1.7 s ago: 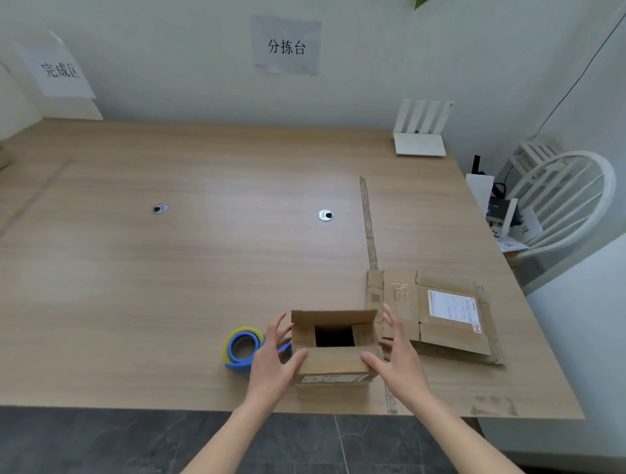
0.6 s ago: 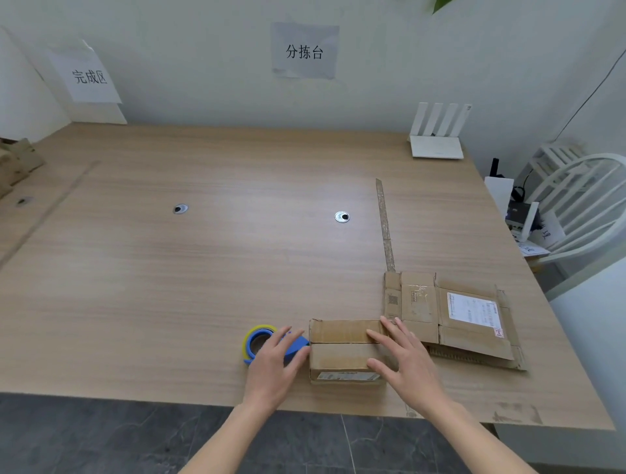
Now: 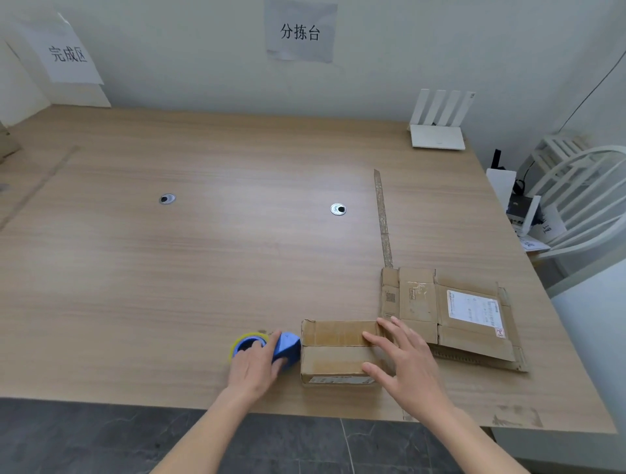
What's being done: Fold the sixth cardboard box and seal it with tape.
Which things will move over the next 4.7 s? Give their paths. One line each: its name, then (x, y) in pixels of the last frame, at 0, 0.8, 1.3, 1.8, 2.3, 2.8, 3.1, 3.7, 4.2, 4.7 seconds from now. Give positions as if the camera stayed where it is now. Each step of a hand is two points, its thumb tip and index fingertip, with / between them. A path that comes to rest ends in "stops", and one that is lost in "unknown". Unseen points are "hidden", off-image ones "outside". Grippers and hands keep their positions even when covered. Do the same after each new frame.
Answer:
small brown cardboard box: (340, 352) (376, 362) (383, 360) (383, 360) (383, 360) (367, 360) (366, 354) (365, 354) (358, 353) (360, 355)
blue tape dispenser with yellow roll: (266, 350) (347, 353) (351, 350) (367, 350) (371, 350) (370, 347) (330, 349) (276, 351) (283, 357) (269, 364)
left hand: (282, 352)/(276, 326) (367, 337)/(362, 328) (375, 341)/(364, 321) (390, 343)/(368, 322) (396, 342)/(377, 322) (391, 341)/(373, 321) (355, 343)/(335, 328) (307, 342)/(280, 340) (312, 348)/(292, 343) (294, 352)/(277, 344)
right hand: (364, 362)/(365, 331) (378, 345)/(359, 333) (369, 342)/(365, 344) (408, 353)/(406, 358) (393, 353)/(394, 352) (367, 390)/(368, 326) (377, 382)/(373, 320) (400, 384)/(388, 317) (341, 368)/(358, 305) (311, 356)/(336, 338)

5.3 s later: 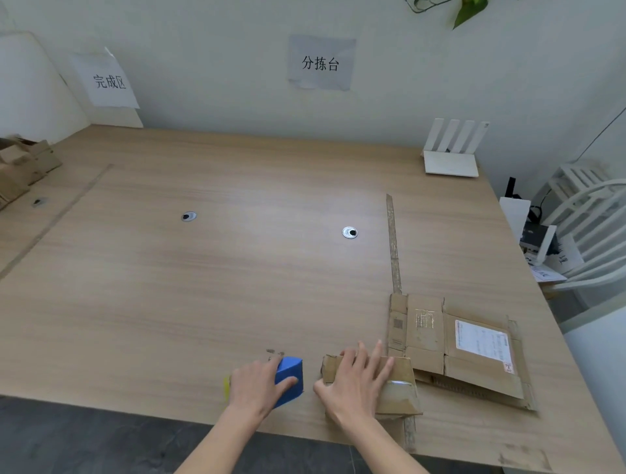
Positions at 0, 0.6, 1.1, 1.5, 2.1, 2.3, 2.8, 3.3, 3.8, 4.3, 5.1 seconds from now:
small brown cardboard box: (370, 387) (361, 380) (364, 353) (355, 342) (350, 358) stops
blue tape dispenser with yellow roll: (269, 382) (270, 366) (267, 368) (267, 368) (271, 371) (271, 372) (255, 326) (224, 278) (238, 253) (251, 240) (262, 239)
stack of flattened cardboard boxes: (462, 349) (462, 349) (468, 348) (491, 366) stops
left hand: (296, 372)/(282, 351) (290, 373)/(285, 343) (340, 365)/(329, 330) (349, 367)/(327, 326) (298, 374)/(278, 343) (298, 390)/(288, 348) (270, 342)/(269, 309) (255, 304)/(253, 256) (254, 294)/(263, 231) (263, 280)/(280, 211) (271, 276)/(285, 220)
right hand: (319, 385)/(346, 363) (372, 403)/(388, 346) (374, 337)/(395, 303) (361, 358)/(360, 325) (358, 360)/(365, 333) (368, 366)/(378, 340) (311, 331)/(306, 303) (282, 276)/(260, 272) (288, 250)/(271, 234) (278, 232)/(283, 233) (299, 244)/(306, 252)

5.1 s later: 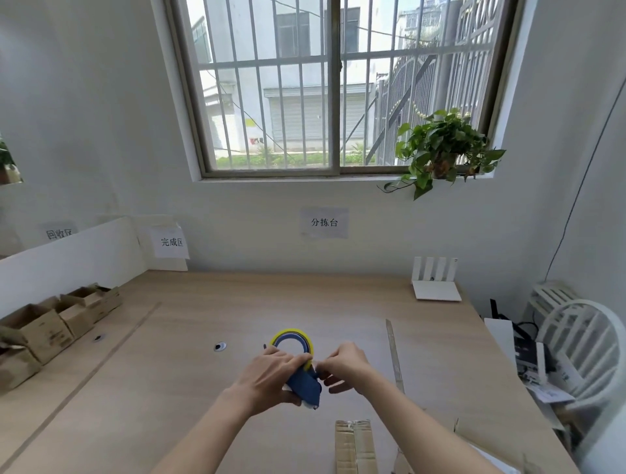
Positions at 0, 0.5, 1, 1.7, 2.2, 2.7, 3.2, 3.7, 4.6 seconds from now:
small brown cardboard box: (355, 449) (355, 449) (355, 449) (355, 449) (355, 449) (355, 449) (355, 449) (355, 449) (362, 433)
blue tape dispenser with yellow roll: (296, 368) (292, 367) (302, 359) (310, 367) (306, 366) (323, 423) (307, 463) outside outside
left hand: (300, 394)/(308, 354) (290, 390)/(294, 350) (303, 379)/(307, 347) (308, 392)/(313, 347) (307, 387)/(303, 354) (326, 446)/(324, 407) (319, 467)/(314, 449) outside/(315, 473) outside
right hand: (317, 370)/(322, 376) (315, 371)/(322, 377) (334, 361)/(337, 365) (322, 359)/(316, 349) (342, 371)/(340, 368) (373, 421)/(372, 422) (394, 468)/outside outside outside/(375, 442)

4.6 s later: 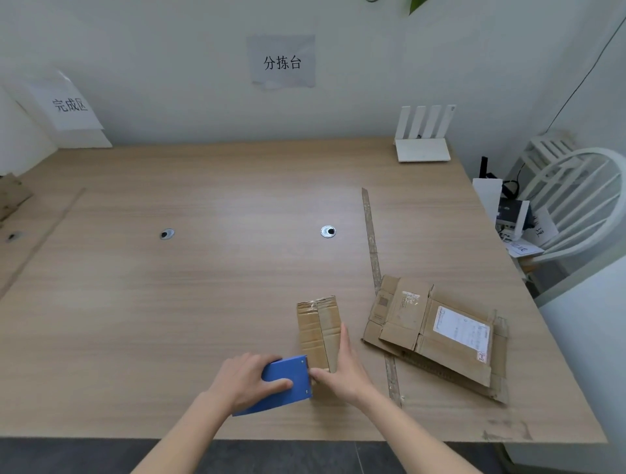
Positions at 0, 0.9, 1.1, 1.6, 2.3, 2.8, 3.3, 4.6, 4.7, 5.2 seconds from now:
small brown cardboard box: (321, 342) (305, 347) (304, 348) (311, 344) (310, 341) (340, 317) (331, 340) (332, 346) stops
blue tape dispenser with yellow roll: (275, 384) (250, 397) (245, 398) (261, 385) (261, 384) (253, 393) (253, 393) (221, 361) (210, 360) (241, 389)
left hand: (291, 379)/(283, 364) (266, 388)/(253, 385) (261, 390)/(242, 391) (272, 380)/(261, 366) (289, 381)/(272, 339) (339, 352)/(313, 302) (336, 364)/(319, 327) (240, 371)/(237, 336) (231, 368)/(229, 329) (269, 375)/(265, 350)
right hand: (307, 369)/(343, 323) (303, 373)/(336, 321) (302, 375)/(334, 321) (310, 370)/(342, 321) (322, 386)/(339, 319) (370, 323)/(355, 275) (341, 355)/(339, 321) (259, 350)/(254, 341) (253, 340)/(249, 343) (358, 364)/(360, 372)

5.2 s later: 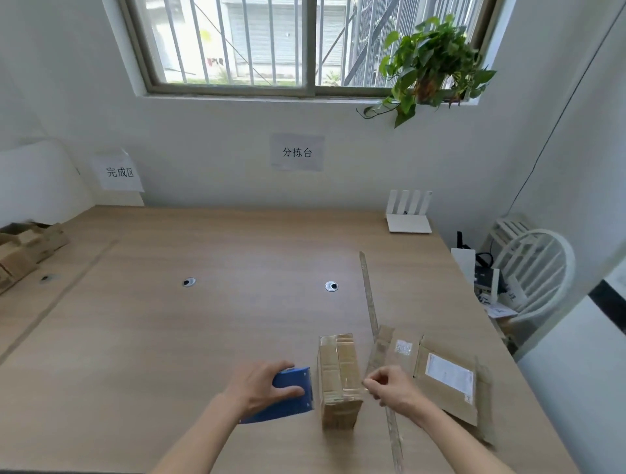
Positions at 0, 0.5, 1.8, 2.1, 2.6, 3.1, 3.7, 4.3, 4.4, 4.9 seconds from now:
small brown cardboard box: (339, 380) (339, 380) (330, 373) (333, 371) (333, 379) (335, 376) (332, 369) (337, 351) (335, 329) (340, 219)
blue tape dispenser with yellow roll: (278, 394) (296, 395) (291, 397) (279, 404) (294, 409) (285, 404) (275, 401) (275, 395) (275, 395) hidden
left hand: (299, 385)/(293, 369) (316, 385)/(301, 383) (311, 389)/(300, 382) (296, 396)/(282, 393) (316, 402)/(295, 406) (302, 397)/(287, 390) (299, 404)/(291, 385) (334, 367)/(323, 342) (332, 356)/(322, 322) (329, 230)/(317, 226)
right hand: (366, 383)/(368, 391) (369, 389)/(370, 399) (325, 388)/(354, 355) (330, 388)/(358, 355) (334, 393)/(357, 366) (337, 390)/(358, 364) (333, 378)/(352, 353) (350, 339)/(347, 342) (357, 318)/(346, 327) (356, 234)/(361, 222)

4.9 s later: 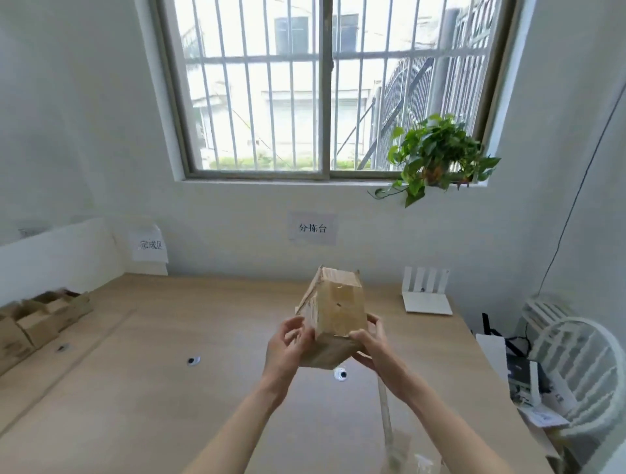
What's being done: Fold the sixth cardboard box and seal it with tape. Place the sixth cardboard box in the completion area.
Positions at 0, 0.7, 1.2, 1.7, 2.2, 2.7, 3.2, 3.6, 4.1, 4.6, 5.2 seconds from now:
small brown cardboard box: (332, 319) (176, 299) outside outside outside outside outside outside outside hidden hidden
left hand: (319, 330)/(310, 323) (174, 330)/(120, 266) outside outside outside outside outside outside outside (58, 409)/(103, 352) (319, 422)/(343, 372)
right hand: (347, 337)/(357, 318) (192, 306)/(210, 260) outside outside outside outside outside outside outside (66, 450)/(130, 411) outside/(425, 473)

